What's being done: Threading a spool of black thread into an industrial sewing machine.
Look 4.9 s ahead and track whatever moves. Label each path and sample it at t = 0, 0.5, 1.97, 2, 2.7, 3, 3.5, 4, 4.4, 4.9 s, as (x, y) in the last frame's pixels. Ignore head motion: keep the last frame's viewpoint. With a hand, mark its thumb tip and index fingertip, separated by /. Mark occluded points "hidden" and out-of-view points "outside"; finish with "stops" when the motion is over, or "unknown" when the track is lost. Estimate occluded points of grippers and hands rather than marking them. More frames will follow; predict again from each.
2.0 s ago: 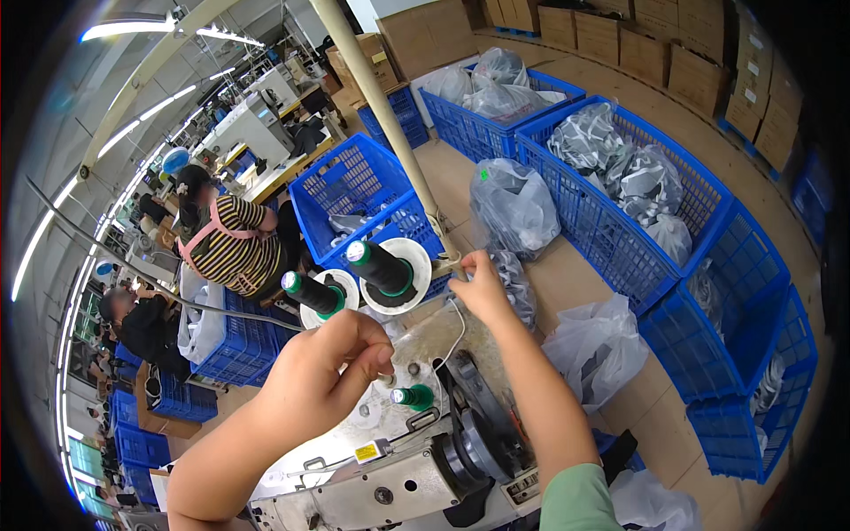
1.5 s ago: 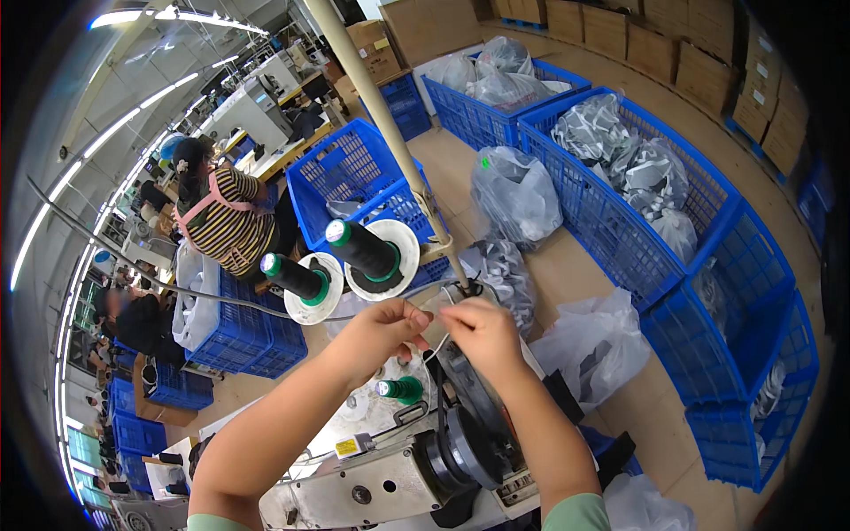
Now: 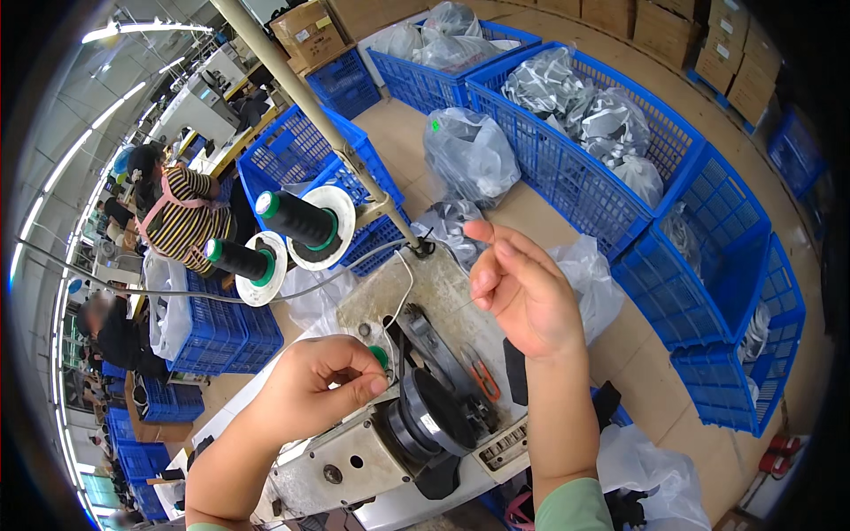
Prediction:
black thread strand: (432, 319) (411, 346) (388, 342) (385, 341) (402, 326) (408, 323) (378, 350) (370, 341) stops
left hand: (381, 386)/(373, 382) (357, 412)/(350, 408) (357, 357)/(365, 355) (365, 361)/(374, 361) (356, 347)/(368, 359) (353, 346)/(364, 359) (359, 347)/(369, 355) (339, 328)/(350, 335) (343, 327)/(354, 334) (344, 324)/(358, 327)
right hand: (505, 244)/(468, 228) (497, 287)/(464, 260) (424, 225)/(392, 248) (419, 224)/(387, 246) (466, 245)/(441, 254) (481, 254)/(458, 260) (399, 346)/(393, 317) (392, 347)/(391, 340) (383, 348)/(381, 332) (390, 352)/(388, 341)

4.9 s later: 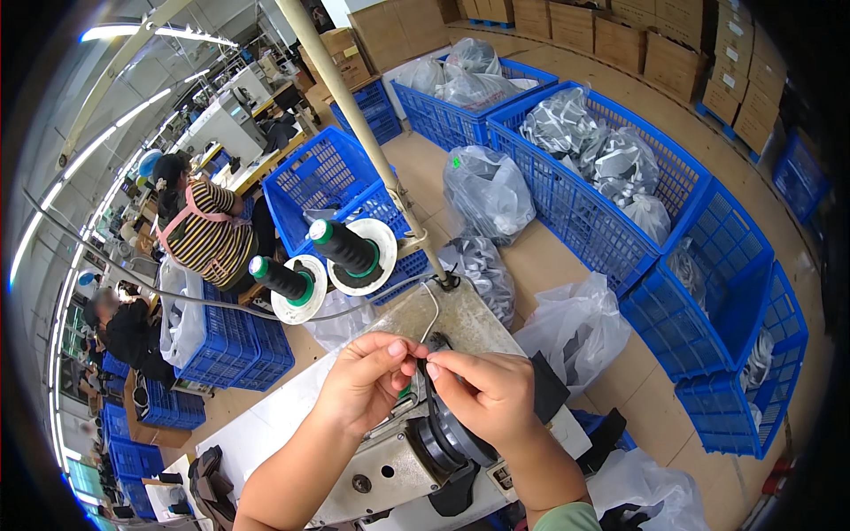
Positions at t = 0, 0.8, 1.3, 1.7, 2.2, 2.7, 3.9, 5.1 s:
black thread strand: (420, 354) (421, 355) (375, 344) (382, 345) (387, 347) (387, 336) (399, 349) (391, 354)
left hand: (396, 342)/(408, 345) (396, 340)/(406, 345) (371, 340)/(365, 337) (344, 335)/(337, 312) (375, 360)/(377, 345) (365, 329)/(382, 326) (391, 357)/(400, 362) (394, 362)/(370, 354)
right hand: (438, 367)/(438, 357) (441, 370)/(442, 357) (392, 370)/(386, 318) (389, 351)/(390, 342) (398, 355)/(398, 345) (400, 343)/(397, 331) (408, 341)/(413, 337) (400, 350)/(404, 343)

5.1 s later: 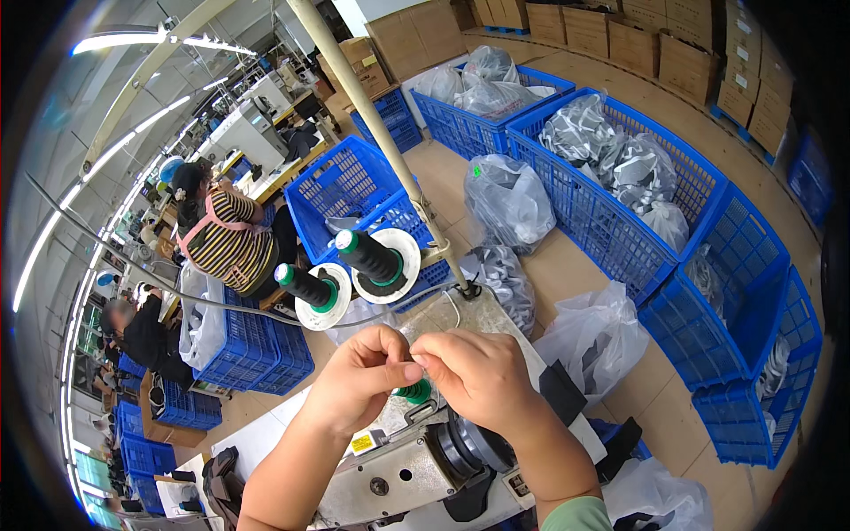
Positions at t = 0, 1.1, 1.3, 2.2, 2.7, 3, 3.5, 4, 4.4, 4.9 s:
black thread strand: (414, 361) (435, 346) (436, 347) (441, 374) (444, 388) (420, 382) hidden hidden hidden hidden
left hand: (417, 369)/(394, 360) (415, 364)/(413, 332) (423, 361)/(425, 345) (436, 402)/(430, 399) (441, 415)/(436, 413) (408, 374)/(413, 353) (330, 261)/(355, 270) (259, 222)/(291, 190) (297, 240)/(333, 223) (246, 238)/(294, 214)
right hand: (423, 357)/(427, 350) (442, 340)/(449, 334) (443, 337)/(451, 331) (445, 352)/(451, 342) (442, 366)/(450, 357) (435, 393)/(439, 385) (506, 371)/(499, 354) (551, 388)/(549, 381) (474, 358)/(479, 347) (460, 352)/(462, 354)

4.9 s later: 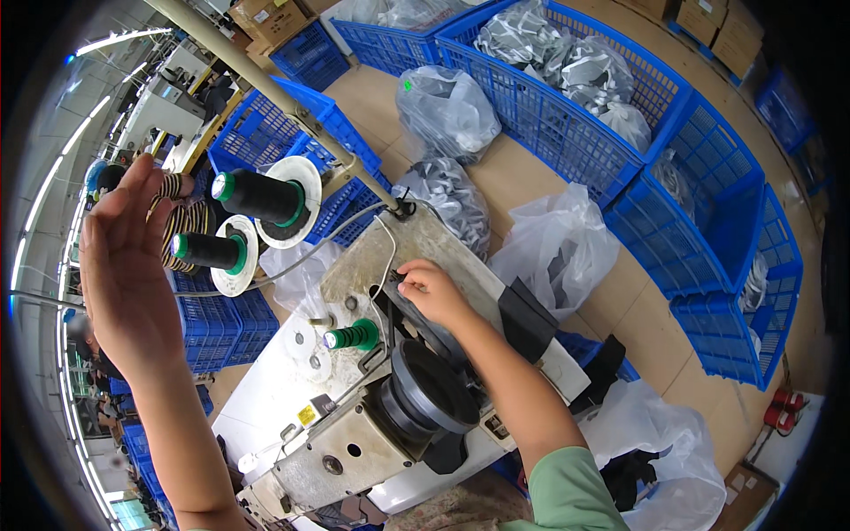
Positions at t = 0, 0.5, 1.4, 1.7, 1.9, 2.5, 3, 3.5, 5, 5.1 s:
left hand: (89, 235)/(125, 185) (92, 249)/(127, 204) (152, 227)/(201, 206) (173, 201)/(216, 176) (176, 175)/(218, 154) (180, 144)/(214, 132) (375, 253)/(373, 224) (496, 337)/(480, 339) (397, 288)/(388, 279) (396, 286)/(388, 277)
right hand: (401, 284)/(405, 286) (422, 290)/(425, 299) (604, 406)/(602, 412) (703, 412)/(697, 416) (717, 417)/(714, 417) (750, 409)/(746, 403) (762, 423)/(758, 426) (722, 373)/(723, 374) (473, 345)/(461, 342) (471, 345)/(460, 342)

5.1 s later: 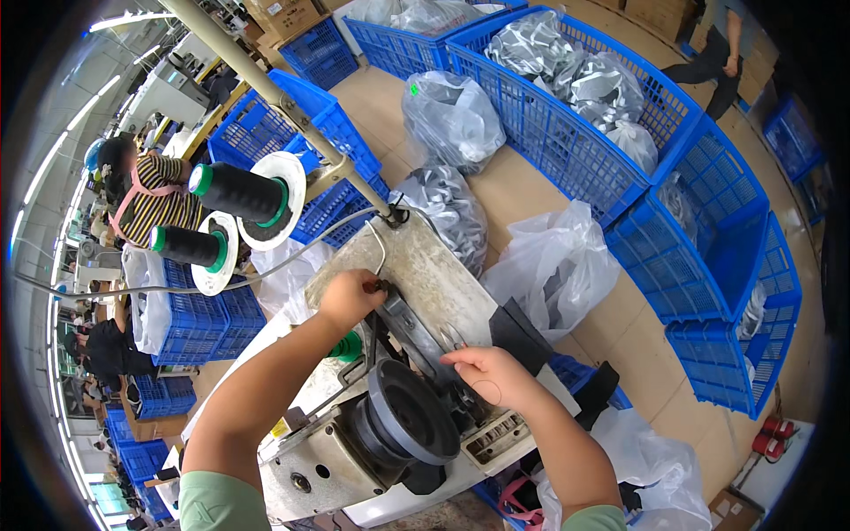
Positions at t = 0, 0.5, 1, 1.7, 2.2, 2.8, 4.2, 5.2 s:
black thread strand: (486, 381) (490, 381) (514, 401) hidden hidden outside hidden hidden
orange thread snips: (453, 341) (453, 341) (453, 341) (453, 341) (453, 341) (453, 341) (534, 504) outside
left hand: (383, 296)/(375, 286) (383, 296)/(374, 286) (382, 296)/(375, 287) (386, 297)/(382, 279) (482, 440)/(460, 429) outside outside (446, 522)/outside
right hand: (458, 366)/(446, 361) (464, 367)/(449, 362) (500, 392)/(489, 391) (595, 483)/(576, 487) outside outside (532, 469)/(526, 450) outside

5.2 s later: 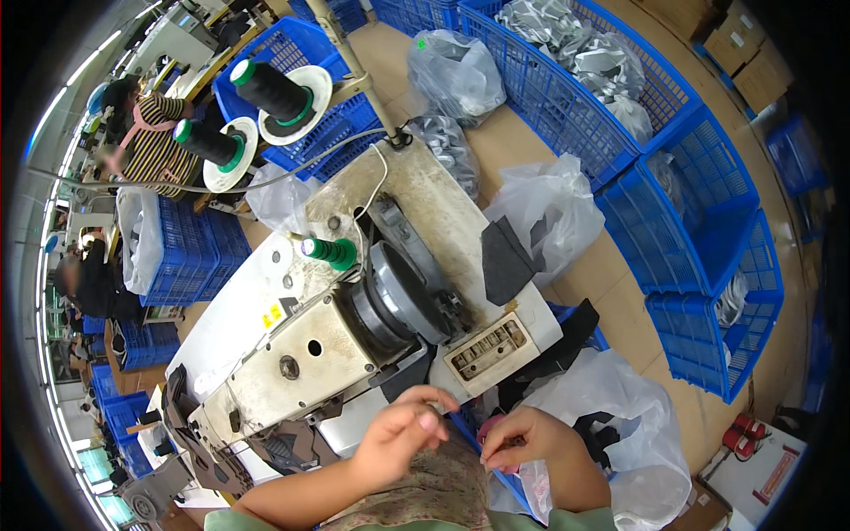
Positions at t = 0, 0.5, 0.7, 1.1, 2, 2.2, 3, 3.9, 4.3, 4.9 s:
orange thread snips: (513, 442) (484, 439) (452, 443) (392, 450) hidden hidden (358, 431) (359, 422) (360, 417) (369, 428)
left hand: (430, 416)/(443, 439) (430, 436)/(444, 442) (410, 442)/(426, 439) (337, 458)/(345, 466) (313, 459)/(316, 456) (309, 457)/(311, 455) (316, 473)/(310, 464) (364, 417)/(368, 427) (379, 415)/(377, 429) (381, 417)/(380, 432)
right hand: (491, 465)/(478, 456) (462, 451)/(461, 438) (442, 449)/(442, 438) (389, 466)/(387, 469) (370, 423)/(361, 414) (374, 413)/(370, 402) (364, 432)/(350, 421) (491, 368)/(496, 358) (403, 206)/(407, 195) (453, 289)/(446, 279)

